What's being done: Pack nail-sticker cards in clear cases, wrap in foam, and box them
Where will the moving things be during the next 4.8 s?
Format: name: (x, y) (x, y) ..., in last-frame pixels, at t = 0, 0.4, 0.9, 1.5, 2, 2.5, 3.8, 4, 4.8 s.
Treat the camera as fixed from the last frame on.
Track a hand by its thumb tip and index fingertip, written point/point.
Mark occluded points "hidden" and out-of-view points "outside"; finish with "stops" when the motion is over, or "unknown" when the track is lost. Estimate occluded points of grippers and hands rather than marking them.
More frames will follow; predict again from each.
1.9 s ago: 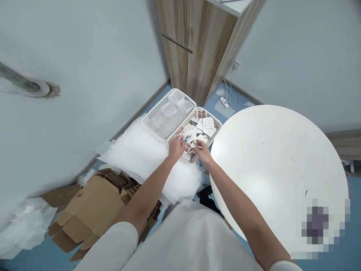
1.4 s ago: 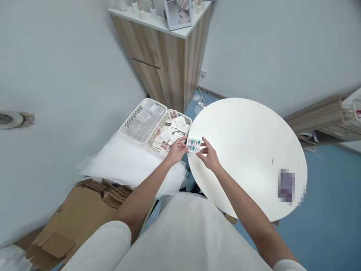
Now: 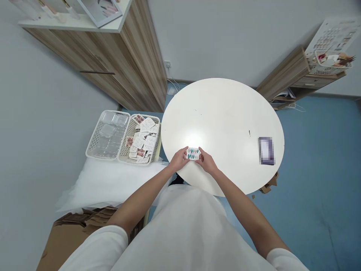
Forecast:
teal nail-sticker card: (193, 154) (186, 152) (185, 152) (181, 149) (173, 143) stops
left hand: (189, 159)/(189, 148) (181, 158)/(182, 150) (181, 160)/(182, 151) (180, 164)/(180, 153) (173, 156)/(172, 146) (172, 155)/(171, 145) (144, 197)/(143, 185) (126, 203)/(126, 190) (102, 143)/(100, 140)
right hand: (197, 161)/(198, 147) (189, 159)/(190, 148) (191, 161)/(190, 150) (184, 165)/(183, 154) (175, 157)/(176, 148) (175, 157)/(175, 147) (165, 182)/(161, 178) (149, 182)/(146, 178) (115, 139)/(113, 132)

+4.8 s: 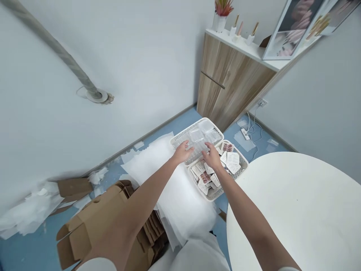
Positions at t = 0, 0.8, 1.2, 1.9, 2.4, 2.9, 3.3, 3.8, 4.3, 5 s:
clear hinged plastic case: (197, 147) (195, 140) (208, 188) outside outside outside outside outside outside outside
left hand: (193, 148)/(190, 140) (190, 146)/(187, 139) (201, 186)/(196, 170) outside outside outside outside outside outside outside
right hand: (203, 151)/(204, 142) (199, 148)/(201, 143) (211, 198)/(221, 186) outside outside outside outside outside outside outside

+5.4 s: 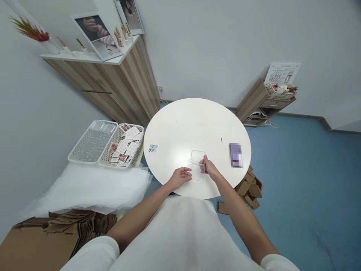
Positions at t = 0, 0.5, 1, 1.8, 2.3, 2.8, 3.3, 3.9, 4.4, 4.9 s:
teal nail-sticker card: (153, 148) (153, 148) (153, 148) (153, 148) (153, 148) (153, 150) (155, 150) (157, 151) (182, 160) (196, 168)
left hand: (192, 179)/(191, 172) (190, 176)/(188, 166) (190, 177)/(191, 174) (190, 175)/(191, 170) (160, 164)/(160, 159) (149, 156)/(149, 146) (150, 154)/(153, 147) (152, 156)/(154, 146) (179, 165)/(180, 153) (193, 174)/(195, 162)
right hand: (204, 156)/(200, 165) (200, 176)/(201, 167) (199, 178)/(198, 173) (200, 175)/(200, 168) (182, 164)/(183, 158) (159, 158)/(160, 151) (158, 155)/(158, 146) (159, 156)/(160, 146) (187, 165)/(186, 153) (200, 175)/(201, 163)

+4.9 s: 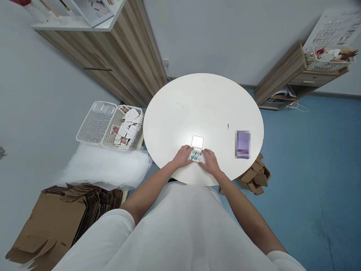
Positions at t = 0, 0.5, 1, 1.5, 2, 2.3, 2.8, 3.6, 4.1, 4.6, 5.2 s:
teal nail-sticker card: (196, 155) (196, 154) (196, 153) (196, 153) (196, 154) (193, 157) (195, 162) (197, 164) (196, 158) (197, 152) (199, 151)
clear hinged plastic case: (197, 148) (197, 148) (197, 148) (197, 148) (197, 149) (194, 152) (196, 157) (198, 158) (196, 158) (197, 150) (199, 151)
left hand: (192, 161)/(195, 149) (191, 160)/(194, 149) (192, 159)/(194, 149) (191, 161)/(194, 149) (191, 157)/(191, 151) (190, 160)/(188, 154) (192, 161)/(189, 158) (189, 162)/(193, 162) (191, 159)/(194, 157) (194, 155)/(195, 152) (197, 156)/(196, 152)
right hand: (200, 162)/(202, 151) (200, 162)/(200, 150) (200, 161)/(200, 150) (200, 161)/(201, 148) (201, 157)/(203, 148) (199, 160)/(200, 152) (199, 160)/(203, 156) (204, 151)/(201, 149) (211, 147)/(202, 151) (203, 151)/(204, 143) (204, 155)/(206, 145)

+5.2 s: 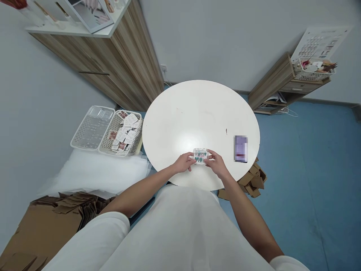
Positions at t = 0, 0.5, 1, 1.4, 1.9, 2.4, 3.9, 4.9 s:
teal nail-sticker card: (200, 157) (199, 157) (171, 160) (149, 157) (152, 141) (152, 138) stops
clear hinged plastic case: (200, 156) (199, 157) (171, 160) (148, 157) (152, 141) (153, 137) stops
white foam sheet: hidden hidden hidden hidden hidden hidden (75, 183) (89, 173)
left hand: (198, 161)/(197, 157) (198, 168)/(195, 150) (168, 170)/(166, 151) (146, 164)/(145, 151) (151, 148)/(149, 138) (152, 145)/(148, 137) (102, 185)/(101, 178) (93, 165)/(105, 169)
right hand: (204, 160)/(206, 150) (204, 161)/(206, 150) (173, 168)/(176, 152) (150, 166)/(152, 151) (156, 147)/(156, 139) (155, 144)/(156, 137) (111, 179)/(113, 166) (109, 175)/(104, 169)

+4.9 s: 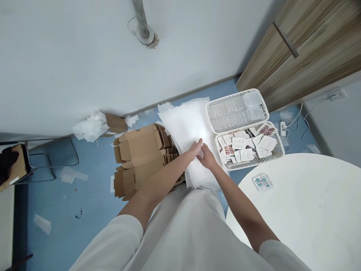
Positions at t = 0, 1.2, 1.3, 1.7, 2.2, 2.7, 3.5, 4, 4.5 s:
white foam sheet: (192, 139) (194, 144) (194, 144) (198, 147) (217, 164) (266, 229) (281, 251) (283, 249) (276, 245)
left hand: (201, 140)/(197, 142) (196, 142)/(196, 145) (196, 143)/(196, 145) (197, 140)/(189, 133) (210, 155)/(202, 145) (258, 218)/(254, 204) (264, 237)/(265, 228) (260, 241)/(273, 233) (252, 238)/(267, 235)
right hand: (198, 156)/(199, 146) (202, 145)/(207, 138) (203, 143)/(205, 141) (207, 144)/(209, 144) (235, 166)/(237, 154) outside/(317, 260) outside (271, 268)/outside (251, 255)/(265, 254)

